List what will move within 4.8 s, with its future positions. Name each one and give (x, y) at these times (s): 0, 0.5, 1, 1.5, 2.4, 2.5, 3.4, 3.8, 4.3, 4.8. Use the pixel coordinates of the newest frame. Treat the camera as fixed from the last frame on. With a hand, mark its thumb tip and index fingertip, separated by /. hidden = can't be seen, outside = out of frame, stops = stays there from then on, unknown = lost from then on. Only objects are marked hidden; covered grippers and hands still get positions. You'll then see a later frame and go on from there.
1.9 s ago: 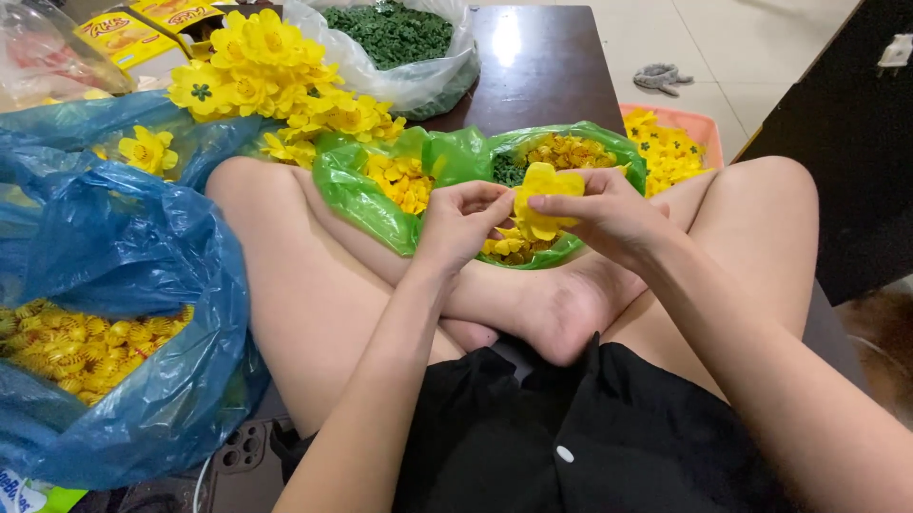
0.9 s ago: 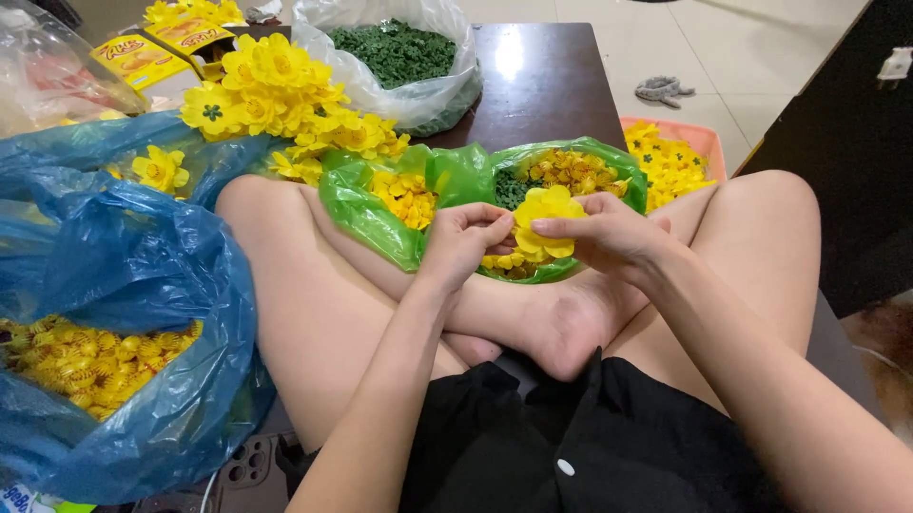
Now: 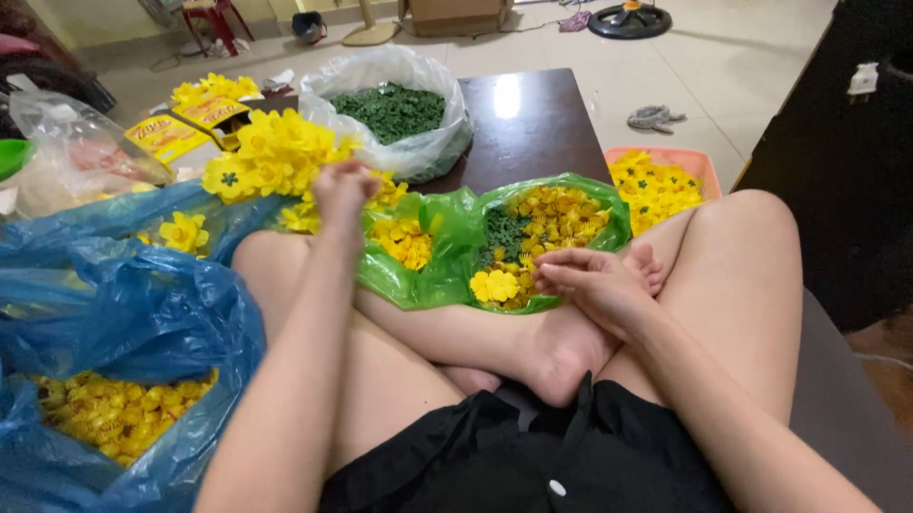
small yellow petal layer: hidden hidden hidden hidden (472, 246) (474, 249) (490, 253) (496, 251) (499, 255) (529, 234)
left hand: (374, 178)/(358, 166) (425, 278)/(431, 258) (429, 275)/(434, 266) (488, 287)/(500, 271) (468, 259)/(473, 242) (474, 260)/(478, 249) (483, 249)/(483, 257) (481, 231)/(484, 263) (493, 231)/(478, 278) (503, 240)/(479, 286)
right hand: (545, 271)/(538, 261) (534, 230)/(515, 215) (500, 252)/(493, 247) (546, 221)/(525, 209) (529, 228)/(531, 221) (527, 230)/(530, 225) (517, 234)/(517, 230) (517, 240)/(514, 230) (508, 256)/(508, 243) (536, 226)/(538, 220)

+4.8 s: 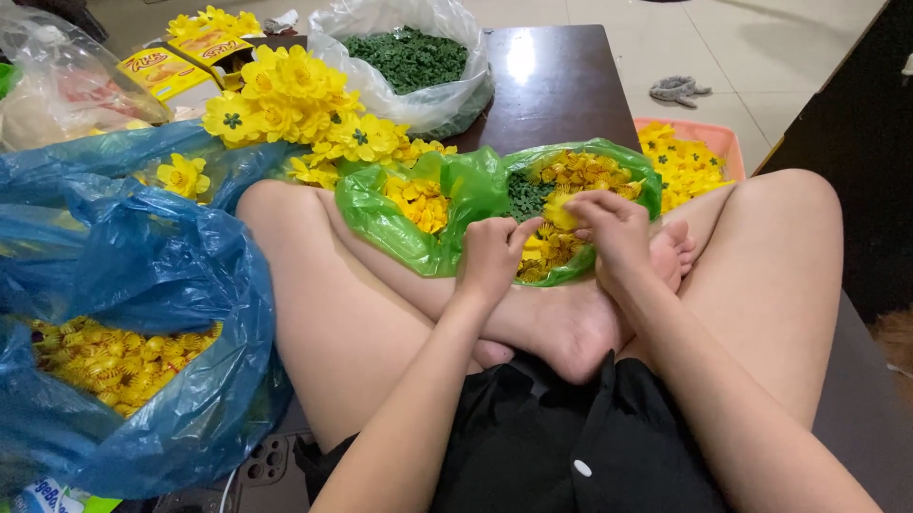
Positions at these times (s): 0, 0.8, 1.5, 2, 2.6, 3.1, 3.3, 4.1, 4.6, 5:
green plastic bag of yellow petals: (417, 208) (417, 208) (417, 208) (417, 208) (417, 208) (433, 200) (431, 207) (401, 154) (387, 189) (411, 190)
small yellow petal layer: (561, 211) (541, 207) (523, 222) (528, 222) (545, 223) (567, 210) (559, 216) (453, 161) (474, 150) (505, 156)
yellow plastic flower stamen: hidden hidden (537, 229) (531, 229) (545, 231) (566, 216) (558, 221) (505, 178) (475, 153) (504, 158)
left hand: (536, 215)/(507, 262) (524, 212)/(535, 206) (513, 215)/(515, 210) (518, 224)/(527, 214) (529, 240)/(527, 221) (429, 209)/(409, 193) (410, 188)/(407, 180) (319, 149)/(311, 140) (332, 134)/(345, 120) (418, 201)/(412, 163)
right hand: (570, 203)/(572, 197) (555, 211)/(551, 207) (526, 248)/(532, 227) (526, 241)/(537, 228) (536, 234)/(538, 222) (559, 211)/(561, 203) (551, 217)/(555, 207) (450, 176)/(444, 159) (467, 162)/(469, 150) (498, 163)/(502, 150)

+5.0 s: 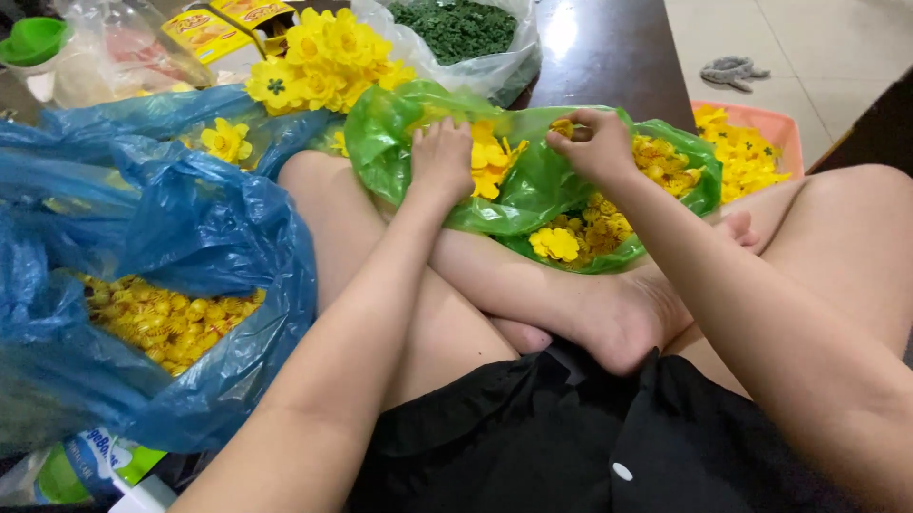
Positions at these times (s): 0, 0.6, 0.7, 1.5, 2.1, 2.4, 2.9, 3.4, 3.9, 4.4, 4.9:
green plastic bag of yellow petals: (468, 160) (498, 163) stops
small yellow petal layer: (562, 128) (613, 178) (635, 201) (635, 198) (626, 202) (625, 203) (622, 204) (621, 207) (635, 207) (649, 207) (647, 208)
yellow plastic flower stamen: (561, 131) (599, 185) (621, 206) (624, 202) (616, 206) (617, 207) (614, 208) (619, 212) (634, 212) (650, 212) (648, 213)
large yellow petal layer: hidden (489, 100) (530, 124) (558, 232) (547, 223) (561, 240) (550, 236) (581, 247) (586, 245) (596, 240) (598, 244)
left hand: (463, 174)/(458, 133) (490, 105)/(483, 107) (529, 126)/(510, 132) (531, 185)/(559, 195) (539, 185)/(542, 218) (564, 191)/(574, 195) (515, 169)/(558, 214) (570, 168)/(595, 219) (572, 189)/(605, 221) (582, 204)/(593, 217) (589, 208)/(592, 214)
right hand: (554, 136)/(559, 122) (600, 177)/(600, 166) (622, 195)/(623, 185) (644, 183)/(634, 182) (633, 191)/(621, 190) (631, 192)/(622, 192) (626, 195)/(615, 193) (597, 222)/(608, 198) (603, 222)/(630, 193) (609, 217)/(642, 194) (606, 219)/(633, 198)

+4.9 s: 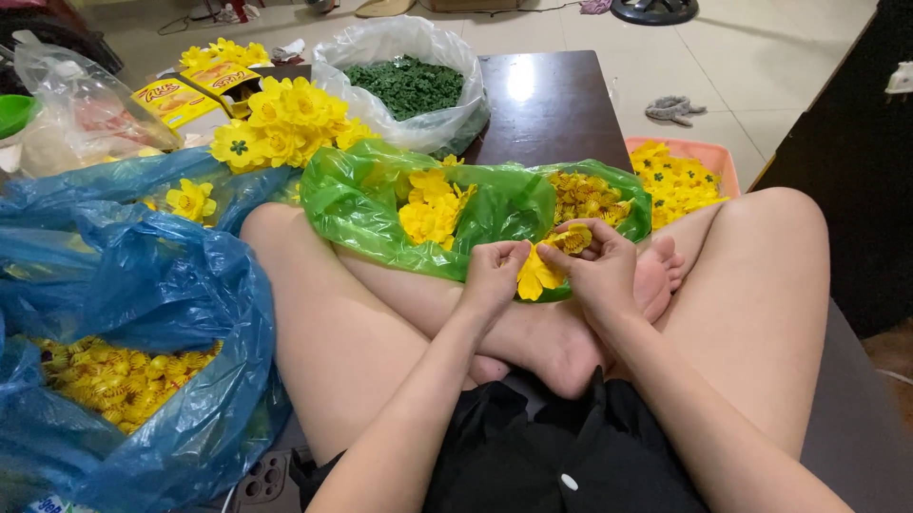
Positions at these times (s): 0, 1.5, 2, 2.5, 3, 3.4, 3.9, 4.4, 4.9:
small yellow petal layer: (572, 238) (575, 236) (589, 232) (587, 233) (581, 235) (582, 235) (595, 227) (588, 231) (583, 233)
yellow plastic flower stamen: (573, 242) (577, 241) (590, 237) (589, 237) (582, 239) (583, 239) (597, 231) (589, 235) (583, 238)
large yellow petal layer: (536, 272) (536, 269) (548, 256) (546, 258) (540, 260) (541, 256) (548, 243) (542, 249) (536, 243)
left hand: (527, 241)/(532, 246) (533, 245)/(529, 249) (530, 256)/(545, 258) (540, 258)/(541, 260) (538, 256)/(534, 260) (535, 252)/(531, 263) (538, 253)/(544, 254) (540, 267)/(539, 262) (538, 253)/(530, 258)
right hand: (538, 250)/(560, 230) (538, 247)/(563, 225) (553, 235)/(582, 218) (550, 237)/(577, 220) (546, 239)/(572, 223) (546, 239)/(571, 224) (561, 227)/(589, 214) (552, 232)/(580, 218) (548, 235)/(573, 221)

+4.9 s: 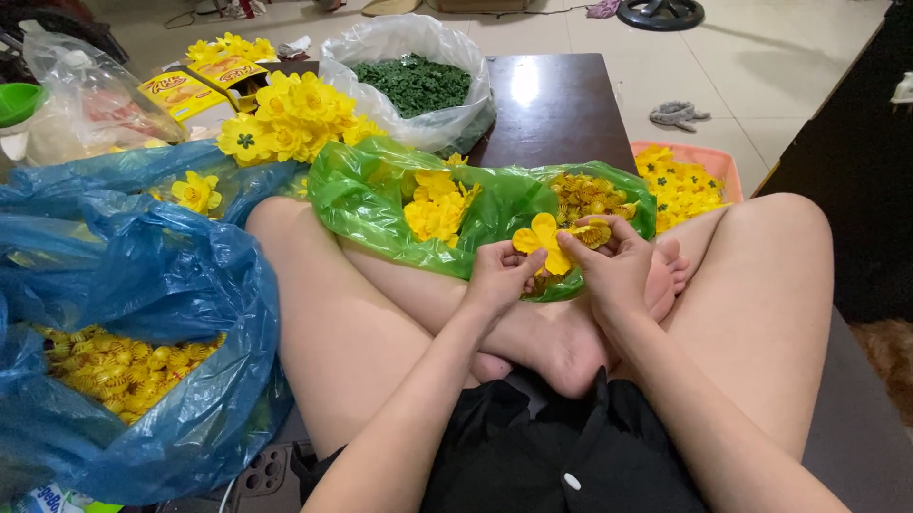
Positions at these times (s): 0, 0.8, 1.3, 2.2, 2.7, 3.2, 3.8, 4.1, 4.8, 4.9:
small yellow petal layer: (592, 234) (566, 240) (565, 240) (567, 239) (569, 236) (565, 234) (618, 215) (620, 216) (600, 222) (596, 221)
yellow plastic flower stamen: (592, 238) (566, 244) (565, 245) (567, 243) (569, 241) (565, 240) (618, 219) (618, 220) hidden hidden
large yellow petal layer: (544, 242) (539, 238) (538, 237) (535, 235) (531, 236) (534, 236) (558, 213) (560, 217) (541, 250) (532, 248)
left hand: (545, 252)/(537, 257) (541, 250)/(535, 251) (541, 247)/(535, 252) (543, 245)/(535, 250) (544, 250)/(532, 252) (547, 252)/(533, 253) (524, 265)/(521, 268) (528, 268)/(510, 220) (524, 236)/(532, 234) (523, 241)/(518, 235)
right hand: (557, 234)/(582, 221) (543, 265)/(552, 230) (544, 271)/(553, 232) (544, 268)/(556, 230) (544, 260)/(555, 223) (540, 262)/(552, 222) (589, 218)/(615, 199) (592, 226)/(614, 205) (582, 227)/(590, 215) (582, 224)/(589, 215)

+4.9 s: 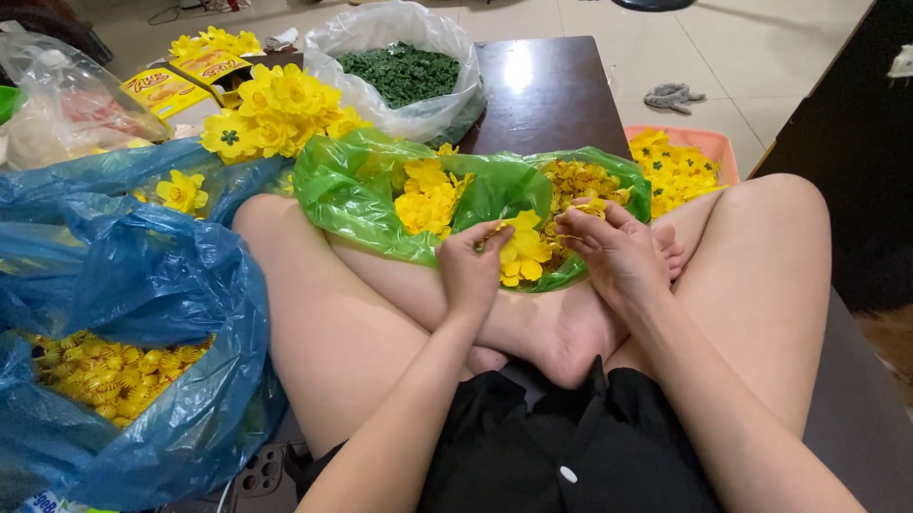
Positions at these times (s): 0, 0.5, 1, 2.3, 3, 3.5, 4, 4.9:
small yellow petal layer: (586, 209) (560, 228) (583, 224) (522, 257) (530, 244) hidden hidden hidden
large yellow petal layer: (522, 239) (530, 253) (539, 243) (516, 230) (524, 232) (539, 239) stops
left hand: (513, 232)/(508, 226) (522, 242)/(519, 256) (520, 241)/(522, 237) (514, 235)/(503, 231) (520, 233)/(516, 222) (522, 238)/(524, 227) (520, 238)/(519, 242) (512, 232)/(514, 245)
right hand: (571, 212)/(579, 203) (536, 244)/(548, 219) (554, 232)/(574, 215) (512, 276)/(527, 249) (519, 257)/(535, 239) (523, 256)/(537, 225) (538, 237)/(547, 231) (540, 247)/(566, 212)

